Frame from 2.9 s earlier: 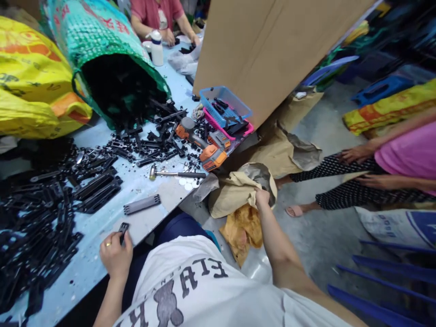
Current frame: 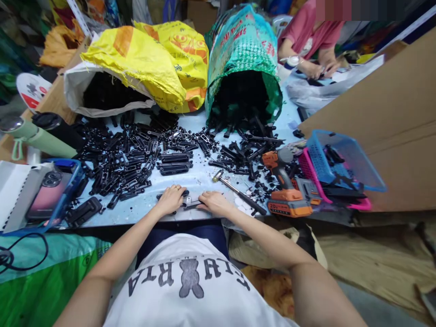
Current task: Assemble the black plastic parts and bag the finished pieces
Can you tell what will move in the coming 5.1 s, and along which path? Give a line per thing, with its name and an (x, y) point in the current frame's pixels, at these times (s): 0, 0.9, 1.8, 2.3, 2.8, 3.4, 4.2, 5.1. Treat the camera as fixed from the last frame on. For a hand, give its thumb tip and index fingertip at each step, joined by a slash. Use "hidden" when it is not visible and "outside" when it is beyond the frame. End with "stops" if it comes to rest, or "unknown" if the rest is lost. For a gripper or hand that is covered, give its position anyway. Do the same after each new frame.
black plastic base piece: (177, 194) hidden (185, 196) (185, 196) (183, 195) (190, 198) (176, 197) (174, 197)
thin black plastic strip: (193, 205) (197, 202) (203, 208) stops
left hand: (184, 198)/(187, 190) (202, 186)/(201, 177) (177, 178)/(177, 176) (164, 191)/(165, 194) (170, 190)/(172, 188) (189, 203)/(188, 191) (178, 204)/(175, 207) (177, 204)/(174, 207)
right hand: (197, 208)/(202, 203) (202, 203)/(205, 198) (220, 147)/(218, 147) (205, 164)/(204, 165) (199, 195)/(198, 197) (199, 201)/(194, 198) (180, 197)/(169, 189) (181, 199)/(169, 189)

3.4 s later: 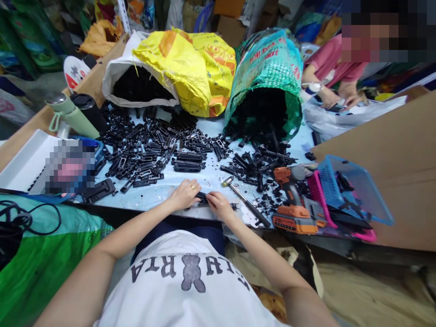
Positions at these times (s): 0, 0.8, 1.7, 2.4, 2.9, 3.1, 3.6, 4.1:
black plastic base piece: (200, 196) (186, 193) (184, 193) (185, 185) (199, 184) (198, 194) hidden hidden
thin black plastic strip: (228, 206) (228, 206) (228, 206) (228, 206) (203, 193) (209, 199) hidden hidden
left hand: (199, 200)/(200, 189) (187, 200)/(183, 203) (186, 200)/(183, 203) (181, 193)/(181, 187) (197, 188)/(193, 182) (198, 186)/(190, 188) (201, 220)/(216, 208) (199, 180)/(197, 167)
right hand: (209, 200)/(205, 197) (190, 194)/(182, 184) (191, 196)/(182, 184) (195, 194)/(190, 182) (210, 194)/(218, 193) (213, 199)/(220, 198) (217, 199)/(205, 191) (229, 178)/(230, 174)

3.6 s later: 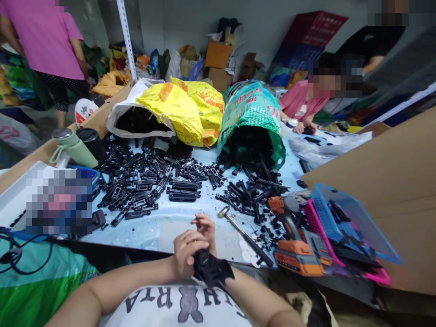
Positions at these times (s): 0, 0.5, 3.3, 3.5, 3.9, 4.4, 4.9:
black plastic base piece: hidden hidden hidden hidden (174, 150) (184, 220) (190, 219)
black slotted plastic arm: hidden hidden hidden hidden (164, 217) (163, 210) (175, 214)
left hand: (192, 264)/(209, 247) (194, 210)/(192, 196) (143, 157)/(139, 151) (146, 165)/(141, 159) (150, 193)/(151, 188) (163, 214)/(162, 206) (179, 216)/(180, 205)
right hand: (210, 235)/(198, 225) (224, 209)/(225, 205) unknown

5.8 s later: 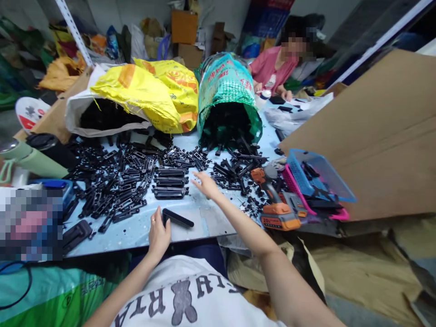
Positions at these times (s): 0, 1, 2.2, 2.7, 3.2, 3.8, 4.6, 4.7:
black slotted plastic arm: (164, 219) hidden (162, 230) (162, 230) (162, 230) (160, 232) (160, 233) (162, 238)
thin black plastic strip: hidden (186, 224) (196, 222) stops
left hand: (169, 218)/(164, 204) (180, 219)/(184, 210) (171, 183)/(170, 180) (164, 162)/(161, 162) (151, 177)/(152, 174) (150, 221)/(154, 221) (152, 225)/(159, 217) (162, 226)/(165, 216)
right hand: (193, 182)/(192, 173) (192, 226)/(195, 220) (202, 233)/(198, 238) unknown

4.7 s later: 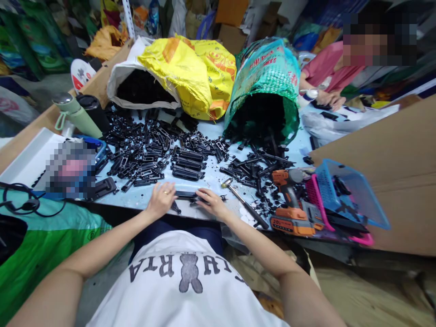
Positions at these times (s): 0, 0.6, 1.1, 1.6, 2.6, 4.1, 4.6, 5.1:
black plastic base piece: (186, 195) (193, 196) (174, 196) (174, 194) (186, 180) stops
left hand: (177, 197)/(181, 189) (195, 206)/(193, 194) (177, 201)/(173, 204) (177, 200)/(173, 201) (192, 226)/(205, 208) (138, 132)/(137, 129) (137, 133)/(139, 132) (155, 159)/(158, 153)
right hand: (199, 201)/(196, 193) (201, 203)/(197, 194) (173, 200)/(166, 190) (177, 201)/(170, 189) (207, 195)/(197, 185) (187, 144)/(184, 139) unknown

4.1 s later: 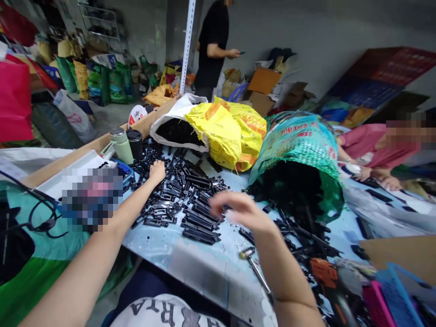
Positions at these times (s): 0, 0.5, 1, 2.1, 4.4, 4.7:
black slotted plastic arm: hidden hidden (179, 195) (196, 255) (190, 284) (188, 278)
left hand: (165, 168)/(165, 165) (163, 169)/(165, 168) (174, 203)/(178, 196) (197, 259)/(203, 249) (205, 268)/(210, 263) (200, 261)/(206, 255)

